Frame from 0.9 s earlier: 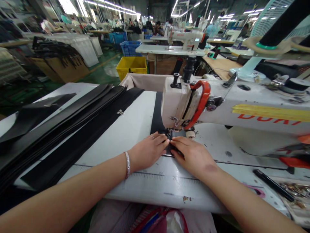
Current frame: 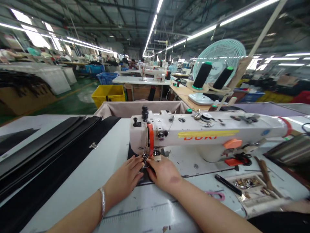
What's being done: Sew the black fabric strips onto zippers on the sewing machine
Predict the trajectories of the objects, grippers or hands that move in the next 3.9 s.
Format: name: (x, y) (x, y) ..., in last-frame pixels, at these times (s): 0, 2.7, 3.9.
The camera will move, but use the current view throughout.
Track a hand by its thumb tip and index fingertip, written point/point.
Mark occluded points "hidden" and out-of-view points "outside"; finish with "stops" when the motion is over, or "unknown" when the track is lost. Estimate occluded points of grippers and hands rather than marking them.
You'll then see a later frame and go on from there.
black fabric zipper panel: (139, 162) (133, 142) (133, 142)
black fabric zipper panel: (63, 165) (123, 211) (162, 210)
left hand: (142, 173)/(147, 164) (114, 206)/(122, 184) (2, 183)/outside
right hand: (149, 168)/(147, 163) (172, 226)/outside (163, 232)/(156, 209)

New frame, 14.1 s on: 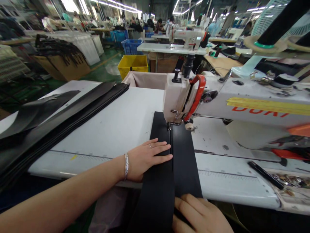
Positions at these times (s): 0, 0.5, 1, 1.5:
black fabric zipper panel: (172, 172) (171, 159) (172, 154) (171, 151)
pink-handled thread snips: hidden hidden (183, 202) (181, 194)
left hand: (151, 177)/(172, 157) (153, 168)/(172, 148) (154, 166)/(172, 146) (155, 160)/(171, 141)

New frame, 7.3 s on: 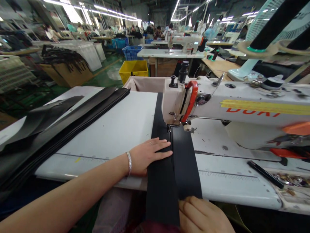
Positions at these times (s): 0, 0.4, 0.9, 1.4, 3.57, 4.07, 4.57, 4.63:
black fabric zipper panel: (173, 159) (172, 143) (170, 137) (169, 131) hidden (186, 121) stops
pink-handled thread snips: (180, 227) (177, 209) (180, 187) (179, 166) (208, 177) outside hidden hidden
right hand: (183, 210)/(177, 211) (176, 193)/(172, 187) (175, 173)/(171, 167) (176, 156)/(172, 152) (212, 171)/(207, 166) outside unknown

